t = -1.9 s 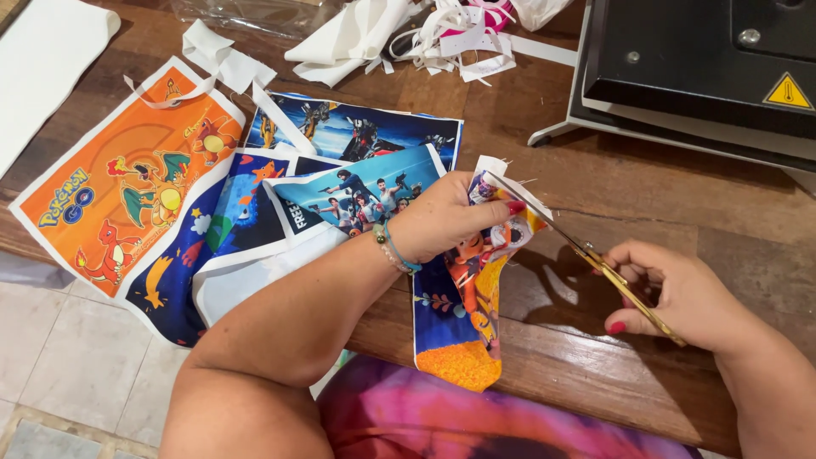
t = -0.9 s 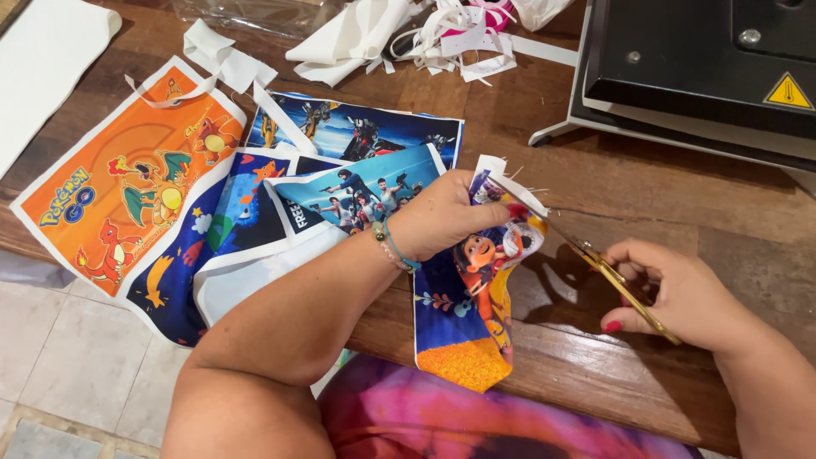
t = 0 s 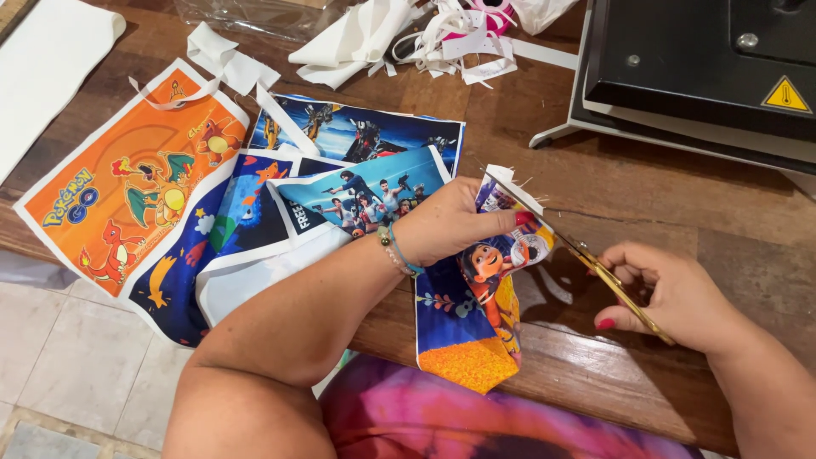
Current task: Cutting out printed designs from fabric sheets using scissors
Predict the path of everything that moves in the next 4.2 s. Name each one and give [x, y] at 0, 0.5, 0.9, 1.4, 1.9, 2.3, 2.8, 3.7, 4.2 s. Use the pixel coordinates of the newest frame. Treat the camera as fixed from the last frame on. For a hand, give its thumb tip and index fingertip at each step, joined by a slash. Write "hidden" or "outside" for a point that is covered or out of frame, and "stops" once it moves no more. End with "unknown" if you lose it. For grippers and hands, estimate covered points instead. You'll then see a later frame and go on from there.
left hand: [523, 219]/[534, 216] [517, 204]/[527, 197] [519, 207]/[528, 204] [524, 214]/[536, 209] [521, 210]/[532, 208] [521, 207]/[506, 223] [523, 211]/[504, 227] [525, 213]/[491, 235] [526, 213]/[488, 232]

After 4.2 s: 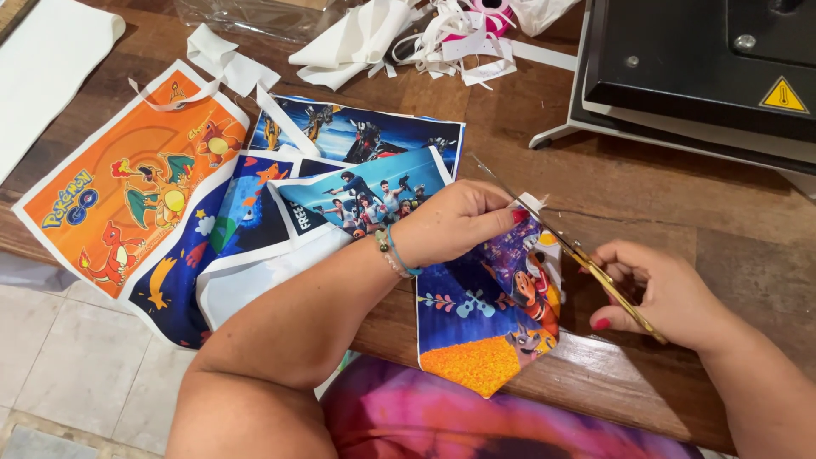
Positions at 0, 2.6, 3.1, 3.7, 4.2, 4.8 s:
gold-handled scissors: [579, 255] [644, 199] stops
Coco printed fabric piece: [490, 296] hidden hidden [561, 376] [508, 388] [365, 207]
long fabric sheet with cartoon prints: [231, 224] [231, 224] [214, 206] [106, 173] stops
left hand: [525, 213]/[487, 232] [454, 348]/[482, 294] [209, 147]/[225, 114] [334, 170]/[317, 115] [397, 287]/[448, 156] [279, 129]/[279, 136]

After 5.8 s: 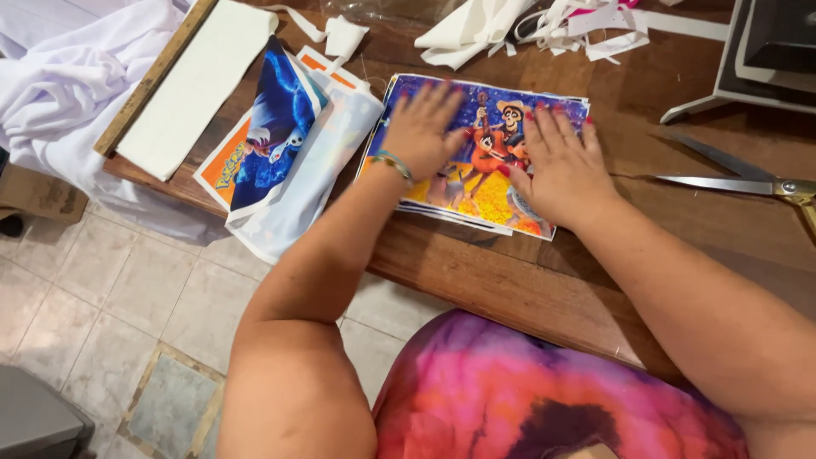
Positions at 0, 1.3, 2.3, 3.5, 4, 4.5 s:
Coco printed fabric piece: [482, 156] [612, 144] stops
long fabric sheet with cartoon prints: [288, 147] [307, 149] [526, 211] [553, 228] [538, 243] [553, 238]
left hand: [469, 136]/[463, 94] [302, 138]/[298, 137] [538, 232]/[542, 181] [526, 262]/[529, 199] stops
right hand: [506, 169]/[526, 121] [550, 230]/[544, 213] outside/[776, 173] unknown

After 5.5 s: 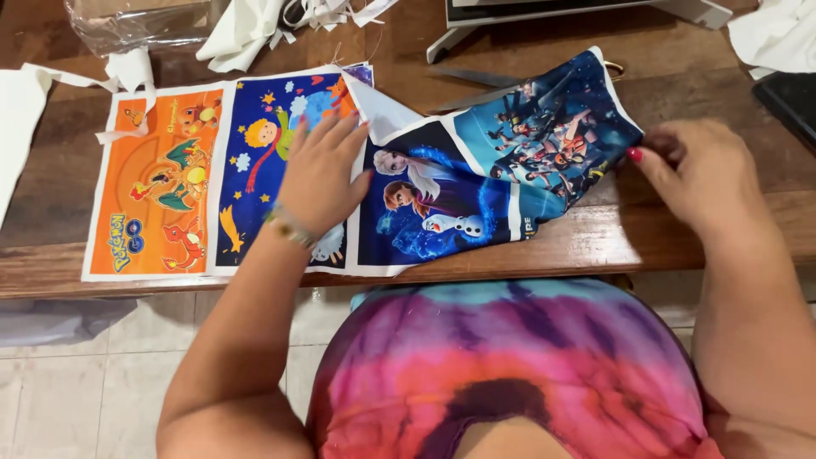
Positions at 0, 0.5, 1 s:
long fabric sheet with cartoon prints: [357, 179] [360, 182] [340, 205]
left hand: [374, 171]/[371, 123] [344, 138]/[361, 139] [291, 187]/[293, 148]
right hand: [639, 155]/[652, 137] [641, 160]/[669, 157] [550, 130]/[544, 89]

